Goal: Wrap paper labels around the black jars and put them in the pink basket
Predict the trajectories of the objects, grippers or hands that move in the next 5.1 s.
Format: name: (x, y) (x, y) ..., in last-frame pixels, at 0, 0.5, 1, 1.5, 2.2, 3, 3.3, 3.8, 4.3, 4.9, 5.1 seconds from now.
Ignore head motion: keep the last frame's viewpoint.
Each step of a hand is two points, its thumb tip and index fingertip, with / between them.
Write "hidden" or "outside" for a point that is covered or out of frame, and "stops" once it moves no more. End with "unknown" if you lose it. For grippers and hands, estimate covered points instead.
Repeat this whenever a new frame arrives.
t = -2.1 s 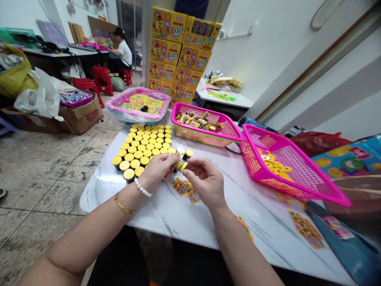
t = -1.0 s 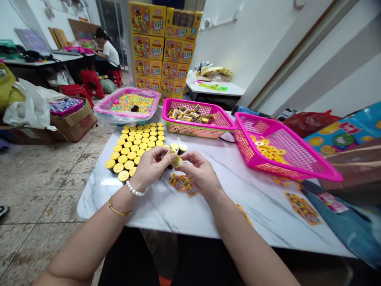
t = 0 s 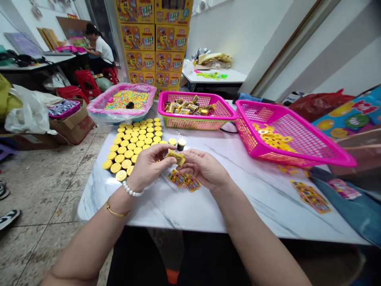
black jar with yellow lid and label: (177, 158) (173, 158) (172, 163) (174, 161) (188, 115) hidden hidden hidden hidden hidden hidden
colorful printed label sleeve: hidden hidden hidden hidden hidden (177, 173) (178, 154) (172, 154) stops
left hand: (177, 159)/(177, 150) (176, 150)/(172, 165) (172, 145)/(172, 164) (171, 146)/(170, 167) (175, 153)/(176, 163) (172, 154)/(169, 161) (175, 154)/(171, 159) (171, 155)/(169, 162) (169, 149)/(165, 158) (170, 147)/(167, 159) (173, 150)/(170, 157)
right hand: (182, 154)/(180, 157) (176, 162)/(176, 154) (175, 165)/(177, 159) (177, 164)/(179, 160) (187, 115)/(191, 112) (183, 168)/(182, 174) (180, 155)/(185, 156) (175, 156)/(175, 150) (177, 153)/(181, 158) (176, 152)/(179, 159) (173, 154)/(176, 160)

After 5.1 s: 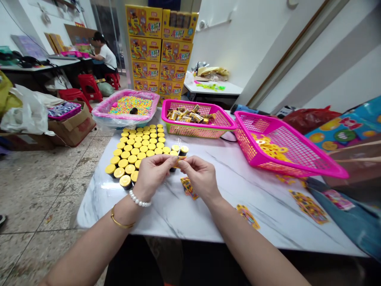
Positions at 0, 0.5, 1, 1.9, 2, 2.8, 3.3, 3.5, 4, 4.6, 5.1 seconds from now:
black jar with yellow lid: (173, 168) (173, 168) (178, 163) (188, 154) (187, 154) (178, 161) (174, 164) (169, 162) (173, 164) (175, 167) (176, 169)
colorful printed label sleeve: (180, 160) (175, 157) (178, 160) (175, 157) (175, 156) (173, 160) (171, 162) (167, 162) (171, 162) (174, 166) (177, 170)
left hand: (180, 156)/(176, 163) (175, 154)/(169, 158) (179, 157)/(172, 162) (173, 155)/(173, 158) (173, 155)/(173, 158) (180, 157)/(176, 159) (180, 155)/(177, 162) (181, 159)/(177, 158) (180, 157)/(174, 166) (177, 152)/(174, 169) (174, 150)/(175, 173)
right hand: (179, 160)/(181, 167) (183, 160)/(180, 163) (174, 169)/(175, 162) (191, 154)/(192, 150) (189, 155)/(192, 151) (179, 165)/(180, 155) (177, 169)/(179, 160) (176, 166)/(178, 163) (177, 166)/(180, 167) (180, 169)/(182, 163) (177, 165)/(178, 158)

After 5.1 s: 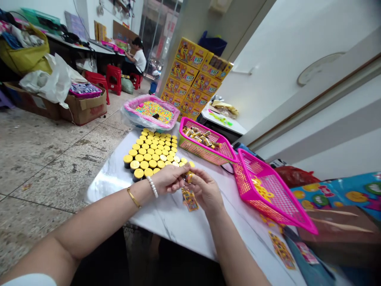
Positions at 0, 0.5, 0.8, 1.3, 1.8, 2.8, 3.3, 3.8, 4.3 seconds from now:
black jar with yellow lid: (191, 165) (191, 165) (191, 165) (191, 165) (191, 165) (191, 165) (192, 167) (207, 162) (215, 156)
colorful printed label sleeve: hidden hidden (189, 195) (188, 177) (192, 176) (187, 169) (186, 166) (195, 163) (197, 154)
left hand: (192, 160)/(186, 179) (192, 166)/(190, 174) (194, 173)/(192, 179) (193, 178)/(187, 181) (191, 168)/(187, 178) (188, 169)/(187, 174) (192, 166)/(187, 169) (204, 157)/(195, 161) (203, 151)/(192, 157)
right hand: (192, 173)/(192, 168) (192, 176)/(195, 175) (190, 194)/(191, 197) (194, 173)/(194, 170) (199, 169)/(192, 181) (197, 165)/(193, 153) (192, 168)/(191, 160) (212, 157)/(208, 154) (224, 157)/(218, 153)

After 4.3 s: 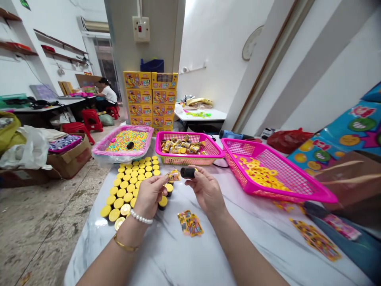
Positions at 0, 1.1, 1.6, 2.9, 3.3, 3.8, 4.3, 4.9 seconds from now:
black jar with yellow lid: (188, 172) (183, 177) (182, 178) (181, 180) (174, 185) stops
colorful printed label sleeve: (174, 176) (173, 179) (171, 179) (172, 179) (166, 181) (169, 182) stops
right hand: (194, 172)/(191, 168) (186, 175)/(186, 172) (186, 176)/(185, 174) (182, 181)/(185, 175) (175, 191)/(177, 178) (175, 189)/(177, 181) (174, 186)/(174, 185) (175, 188)/(175, 180)

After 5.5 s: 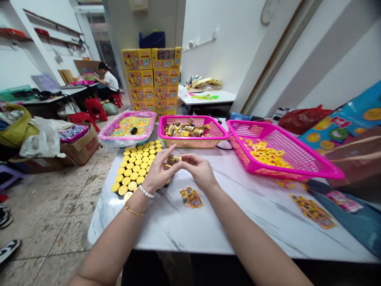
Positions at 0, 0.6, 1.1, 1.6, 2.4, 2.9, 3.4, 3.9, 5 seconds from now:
black jar with yellow lid: (175, 160) (175, 166) (175, 165) (182, 142) hidden hidden hidden hidden hidden
colorful printed label sleeve: (173, 160) (174, 166) (175, 164) (181, 141) hidden hidden hidden hidden hidden
colorful printed label sleeve: hidden hidden hidden hidden (191, 181) (180, 167) (181, 172) (184, 172) (186, 170)
left hand: (179, 161)/(177, 153) (176, 154)/(171, 163) (173, 151)/(171, 168) (170, 151)/(169, 163) (182, 165)/(179, 174) (181, 172)/(181, 173) (179, 172)/(177, 174) (186, 177)/(183, 185) (184, 164)/(186, 171)
right hand: (177, 162)/(179, 158) (179, 162)/(176, 161) (178, 165)/(180, 162) (183, 141)/(185, 135) (188, 177)/(190, 177) (180, 167)/(186, 172) (188, 166)/(192, 173) (183, 168)/(185, 173) (189, 160)/(193, 178)

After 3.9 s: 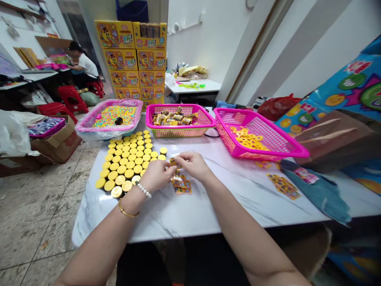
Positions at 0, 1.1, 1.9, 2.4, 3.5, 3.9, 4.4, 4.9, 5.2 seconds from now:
black jar with yellow lid: (163, 152) (163, 152) (166, 146) (168, 142) (163, 144) (164, 147) (168, 142) (159, 149) (159, 149)
colorful printed label sleeve: (174, 163) (177, 159) (160, 149) (158, 147) (154, 148) (157, 149) (159, 144) (152, 150) (156, 149)
left hand: (176, 167)/(174, 176) (174, 154)/(176, 161) (158, 145)/(155, 148) (152, 144)/(151, 146) (152, 141)/(150, 146) (158, 142)/(156, 150) (153, 138)/(152, 143) (160, 144)/(160, 152) (156, 142)/(158, 149)
right hand: (173, 158)/(175, 164) (179, 149)/(183, 167) (165, 155)/(160, 153) (172, 142)/(170, 135) (162, 149)/(165, 141) (163, 147)/(168, 142) (168, 143)/(172, 136) (161, 153)/(167, 143) (162, 155)/(165, 146)

